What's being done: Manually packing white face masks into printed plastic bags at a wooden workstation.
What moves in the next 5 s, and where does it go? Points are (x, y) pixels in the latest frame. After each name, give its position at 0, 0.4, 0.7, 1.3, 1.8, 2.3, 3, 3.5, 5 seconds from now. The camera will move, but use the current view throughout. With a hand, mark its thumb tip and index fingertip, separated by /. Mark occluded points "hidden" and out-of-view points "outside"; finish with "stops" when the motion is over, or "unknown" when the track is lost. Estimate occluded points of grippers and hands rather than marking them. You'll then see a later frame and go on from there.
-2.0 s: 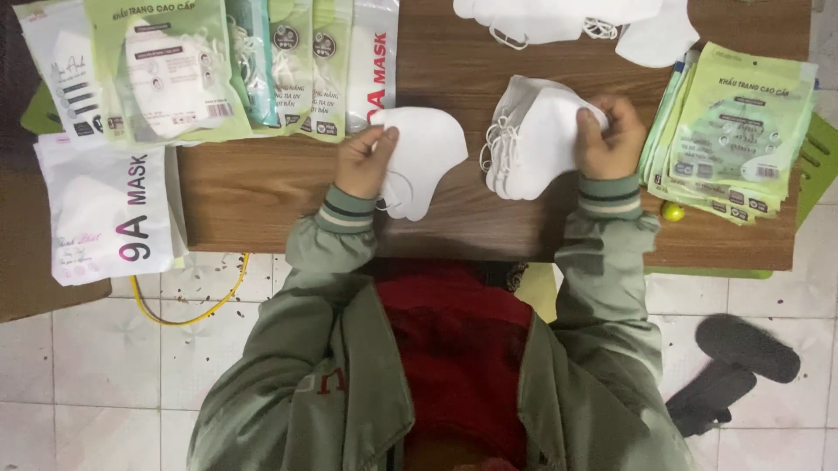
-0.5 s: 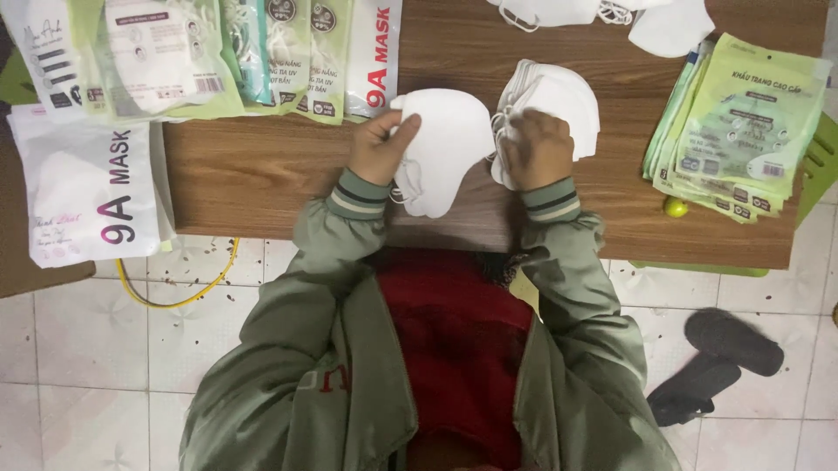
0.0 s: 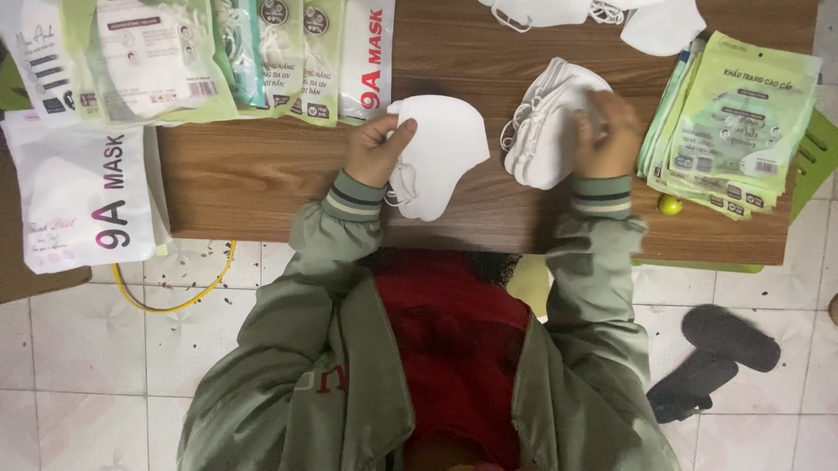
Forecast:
small stack of white face masks: (437, 152) (441, 157) (446, 162) (442, 163) (438, 162) (439, 159) (435, 170) stops
large pile of white face masks: (554, 122) (565, 121) (577, 122) (569, 125) stops
white face mask: hidden hidden hidden hidden (568, 124) (532, 162) (452, 177) hidden hidden
left hand: (412, 122)/(418, 125) (419, 129)/(423, 136) (423, 133)/(427, 133) (419, 135)/(424, 136) (416, 135)/(422, 135) (420, 135)/(426, 134) (437, 152)/(440, 146) (414, 144)/(410, 109) (415, 147)/(425, 139)
right hand: (580, 111)/(589, 89) (565, 135)/(607, 96) (567, 132)/(606, 101) (581, 132)/(605, 111) (596, 126)/(600, 113) (544, 135)/(556, 115) (459, 153)/(468, 140) (654, 161)/(658, 158) (531, 242)/(560, 198)

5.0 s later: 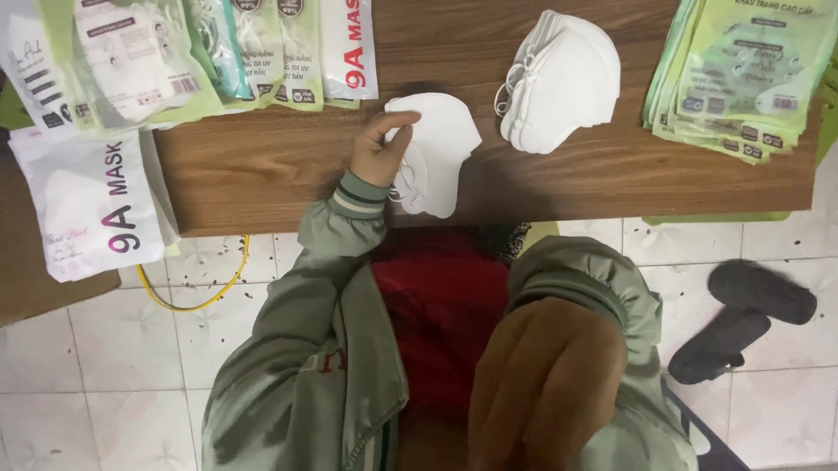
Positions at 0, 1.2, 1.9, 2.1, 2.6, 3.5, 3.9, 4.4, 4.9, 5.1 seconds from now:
small green fruit: hidden (565, 212) (641, 167) (656, 158) stops
white face mask: hidden hidden hidden hidden (565, 84) (539, 111) (458, 156) hidden hidden hidden
left hand: (408, 125)/(418, 115) (414, 129)/(424, 122) (414, 126)/(422, 119) (407, 130)/(416, 121) (407, 128)/(415, 120) (408, 120)/(414, 111) (430, 115)/(436, 103) (415, 121)/(420, 124) stops
right hand: (526, 210)/(553, 160) (562, 226)/(593, 203) (611, 116)/(625, 103) (565, 92)/(608, 60) (564, 91)/(608, 50) (573, 74)/(590, 70) (470, 116)/(480, 112) (569, 76)/(597, 55) (569, 90)/(608, 52) (597, 66)/(602, 70)

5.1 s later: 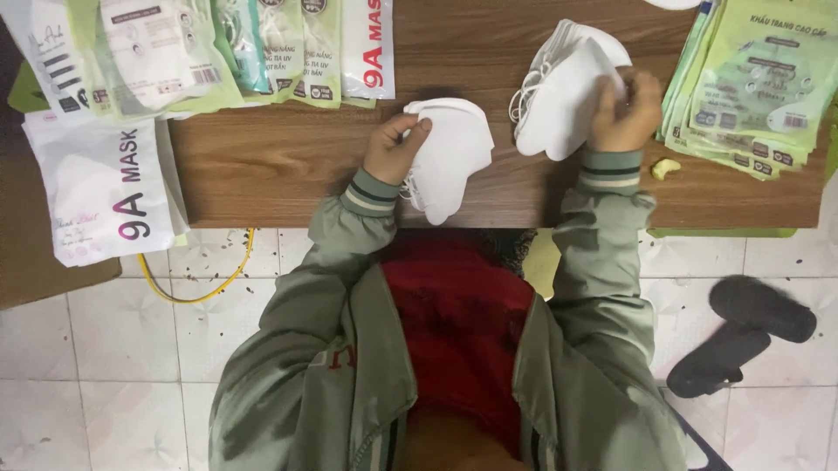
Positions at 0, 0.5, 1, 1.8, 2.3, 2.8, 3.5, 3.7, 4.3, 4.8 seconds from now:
small stack of white face masks: (446, 154) (439, 150) (456, 154) (454, 159) (454, 159) (458, 157) (461, 136) (449, 140) (454, 146) (394, 116)
white face mask: (568, 99) (483, 155) (462, 159) (460, 164) hidden hidden hidden hidden hidden hidden
white face mask: hidden hidden hidden hidden hidden (579, 90) (566, 105) (512, 133) (468, 151) hidden
left hand: (428, 124)/(432, 125) (427, 118)/(433, 120) (436, 118)/(448, 127) (444, 129)/(454, 129) (433, 126)/(439, 131) (439, 122)/(445, 130) (448, 103)/(455, 94) (446, 105)/(457, 104) (441, 111)/(457, 107) (344, 92)/(354, 80)
right hand: (611, 75)/(616, 79) (496, 118)/(504, 111) (481, 123)/(487, 119) (474, 129)/(479, 117) (575, 98)/(622, 60) (573, 97)/(614, 64) (594, 87)/(610, 92) (531, 112)/(539, 102) (480, 127)/(491, 125) (469, 111)/(479, 91)

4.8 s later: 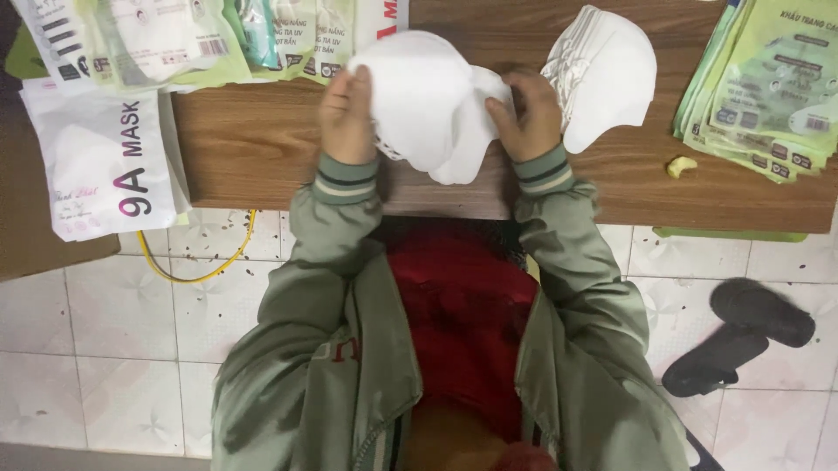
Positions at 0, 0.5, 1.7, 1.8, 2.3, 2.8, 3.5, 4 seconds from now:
small stack of white face masks: (414, 99) (372, 130) (438, 177) (442, 175) (454, 158) (447, 156) (443, 167) (448, 166)
large pile of white face masks: (602, 75) (602, 75) (574, 101) (575, 102) (566, 120) stops
white face mask: hidden hidden hidden hidden (585, 90) (516, 148) (444, 167) hidden
left hand: (363, 72)/(373, 59) (332, 103)/(346, 96) (400, 145)/(410, 151) (406, 142)/(414, 150) (425, 128)/(434, 120) (416, 129)/(428, 122) (421, 133)/(432, 123) (420, 135)/(429, 124)
right hand: (491, 98)/(502, 78) (462, 113)/(483, 65) (601, 79)/(637, 39) (601, 80)/(642, 38) (630, 59)/(634, 44) (549, 104)/(546, 102) (458, 125)/(456, 119) (578, 89)/(632, 57)

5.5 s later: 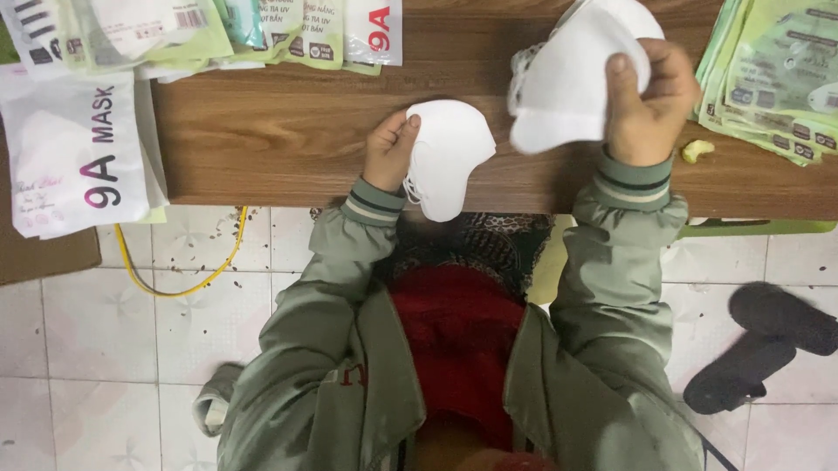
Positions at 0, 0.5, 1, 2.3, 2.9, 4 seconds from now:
white face mask: (571, 86) (448, 157) (445, 158) hidden hidden hidden
white face mask: hidden hidden hidden (590, 68) (472, 141) hidden
left hand: (416, 119)/(426, 111) (411, 117)/(423, 108) (428, 128)/(432, 114) (433, 135)/(438, 125) (413, 118)/(429, 119) (413, 117)/(426, 120)
right hand: (618, 56)/(625, 52) (461, 119)/(467, 113) (456, 118)/(457, 105) (595, 77)/(655, 21) (500, 105)/(507, 95) (587, 70)/(650, 23)

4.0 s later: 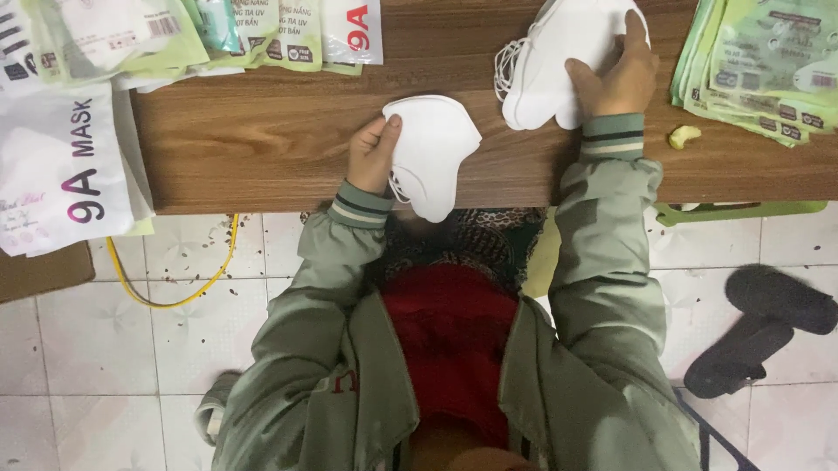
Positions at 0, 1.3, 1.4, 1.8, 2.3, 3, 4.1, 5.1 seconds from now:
white face mask: (581, 59) (431, 153) (430, 155) hidden hidden hidden hidden hidden
white face mask: hidden hidden hidden hidden (565, 59) (582, 61) (431, 155) hidden
right hand: (571, 62)/(633, 12) (450, 113)/(452, 104) (446, 116)/(449, 106) (539, 74)/(546, 55) (563, 68)/(626, 23) (627, 48)/(636, 32) (461, 108)/(463, 103) (584, 60)/(638, 25)

